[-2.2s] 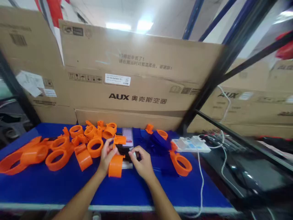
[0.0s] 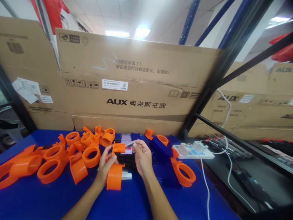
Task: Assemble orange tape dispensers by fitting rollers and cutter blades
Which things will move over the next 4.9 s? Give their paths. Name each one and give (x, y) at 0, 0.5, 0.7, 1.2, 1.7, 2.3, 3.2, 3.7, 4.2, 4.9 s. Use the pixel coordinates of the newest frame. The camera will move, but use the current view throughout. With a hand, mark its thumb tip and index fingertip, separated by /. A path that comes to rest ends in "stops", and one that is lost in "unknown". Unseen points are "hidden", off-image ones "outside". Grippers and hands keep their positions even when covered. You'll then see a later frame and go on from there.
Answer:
orange tape dispenser body: (115, 170) (115, 170) (115, 171) (115, 170) (114, 171) (118, 172) (111, 173) (116, 173) (119, 175) (115, 181)
metal cutter blade: (131, 144) (129, 144) (131, 143) (130, 144) (129, 144) (122, 144) (118, 145) (119, 145) (121, 146) (119, 150)
black plastic roller: hidden hidden hidden hidden hidden hidden hidden (130, 143) (124, 149) (121, 154)
left hand: (116, 154)/(115, 145) (115, 154)/(117, 149) (116, 154)/(117, 152) (116, 153)/(117, 152) (115, 152)/(117, 155) (118, 153)/(119, 146) (114, 152)/(116, 151) (116, 152)/(118, 147) (119, 155)/(119, 147) (119, 151)/(118, 155)
right hand: (134, 144)/(135, 141) (131, 145)/(132, 141) (132, 144)/(133, 140) (132, 145)/(132, 142) (132, 144)/(133, 141) (128, 149)/(126, 141) (119, 168)/(119, 164) (132, 147)/(132, 143) (128, 152)/(125, 147) (134, 148)/(129, 145)

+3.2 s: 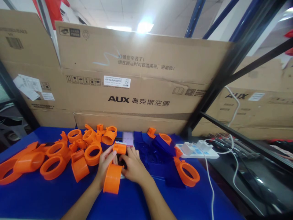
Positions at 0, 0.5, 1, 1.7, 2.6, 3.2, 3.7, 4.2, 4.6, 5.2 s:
orange tape dispenser body: (113, 172) (118, 172) (121, 173) (117, 180) (118, 180) (121, 178) stops
metal cutter blade: (120, 143) (121, 144) (123, 145) (122, 149) (122, 150) (121, 147) (119, 146) (120, 146) (118, 145) (117, 147)
black plastic roller: hidden (132, 141) (126, 148) (123, 153) (124, 154) (122, 150) (121, 149) (121, 149) (120, 149) (117, 150)
small blue plastic guard: hidden hidden hidden hidden hidden (131, 148) (129, 150) (130, 148) (127, 148) (124, 152)
left hand: (116, 150)/(118, 149) (118, 151)/(120, 145) (122, 153)/(121, 146) (121, 150)/(120, 154) (122, 153)/(121, 155) (120, 150)/(120, 152) (119, 149)/(119, 151) (119, 149)/(119, 152) (118, 148)/(118, 148) (122, 154)/(120, 148)
right hand: (121, 166)/(121, 162) (134, 146)/(134, 142) (130, 151)/(127, 146) (137, 147)/(132, 144) (146, 152)/(144, 148) (134, 146)/(133, 148) (129, 151)/(130, 147) (130, 149)/(130, 148) (127, 153)/(126, 149) (126, 155)/(123, 147)

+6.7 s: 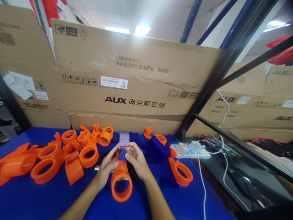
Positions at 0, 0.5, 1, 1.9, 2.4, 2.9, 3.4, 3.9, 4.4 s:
orange tape dispenser body: (121, 180) (117, 182) (114, 178) (115, 182) stops
small blue plastic guard: (119, 151) (116, 154) (113, 150) (116, 153) stops
blue plastic side cover: hidden hidden hidden hidden hidden hidden hidden (150, 169) (154, 158)
left hand: (118, 160)/(120, 145) (120, 156)/(120, 149) (113, 149)/(117, 144) (116, 151)/(121, 148) stops
right hand: (124, 154)/(125, 145) (120, 155)/(124, 151) (134, 147)/(133, 150) (142, 150)/(140, 151) (141, 149)/(138, 148) (149, 164)/(146, 156) (154, 168)/(149, 160) (146, 172)/(145, 164) (154, 158)/(150, 158)

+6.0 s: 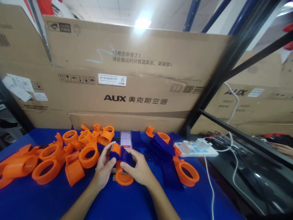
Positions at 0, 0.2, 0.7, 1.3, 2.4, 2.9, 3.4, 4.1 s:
orange tape dispenser body: (121, 169) (115, 157) (111, 159) (124, 163) hidden (39, 136) (51, 136) (51, 136)
orange tape dispenser body: (89, 156) (89, 156) (89, 156) (89, 156) (89, 156) (89, 156) (89, 156) (99, 161)
blue plastic side cover: (125, 157) (125, 161) (124, 163) (136, 148) hidden hidden hidden hidden
left hand: (115, 156)/(113, 143) (117, 161)/(114, 144) (119, 160)/(111, 150) (127, 181)/(124, 151) unknown
right hand: (121, 162)/(121, 152) (119, 167)/(123, 151) (117, 170)/(122, 151) (138, 153)/(128, 150) (145, 151)/(134, 152) (145, 150)/(134, 154) (145, 150)/(133, 153) (142, 152)/(132, 155)

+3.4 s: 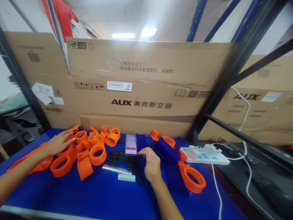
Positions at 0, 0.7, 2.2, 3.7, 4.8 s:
orange tape dispenser body: (98, 154) (107, 159) (118, 155) (121, 162) (123, 173)
left hand: (74, 136)/(72, 132) (106, 168)/(112, 150) (117, 142)/(119, 146) (120, 146)/(123, 145) (127, 149)/(130, 145)
right hand: (149, 152)/(138, 154) (146, 153)/(136, 156) (131, 169)/(129, 164) (141, 147)/(139, 149) (141, 147)/(139, 151)

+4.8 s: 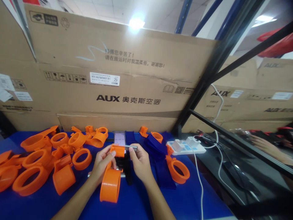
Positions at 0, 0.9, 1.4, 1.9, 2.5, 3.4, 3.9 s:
orange tape dispenser body: (111, 178) (112, 174) (111, 177) (100, 172) (114, 180) (112, 175) (110, 175)
metal cutter blade: (130, 147) (122, 144) (120, 146) (110, 141) (117, 147) (113, 145) (112, 144)
black plastic roller: hidden hidden hidden hidden (124, 151) (116, 148) (114, 147)
left hand: (116, 150)/(118, 144) (115, 148)/(115, 140) (116, 149)/(117, 142) (106, 143)/(106, 154) (120, 152)/(120, 147) (115, 147)/(115, 148) (113, 146)/(111, 147)
right hand: (130, 147)/(129, 151) (134, 145)/(131, 144) (127, 150)/(123, 148) (124, 167)/(123, 163) (126, 154)/(123, 146) (126, 154)/(119, 151) (132, 166)/(131, 159)

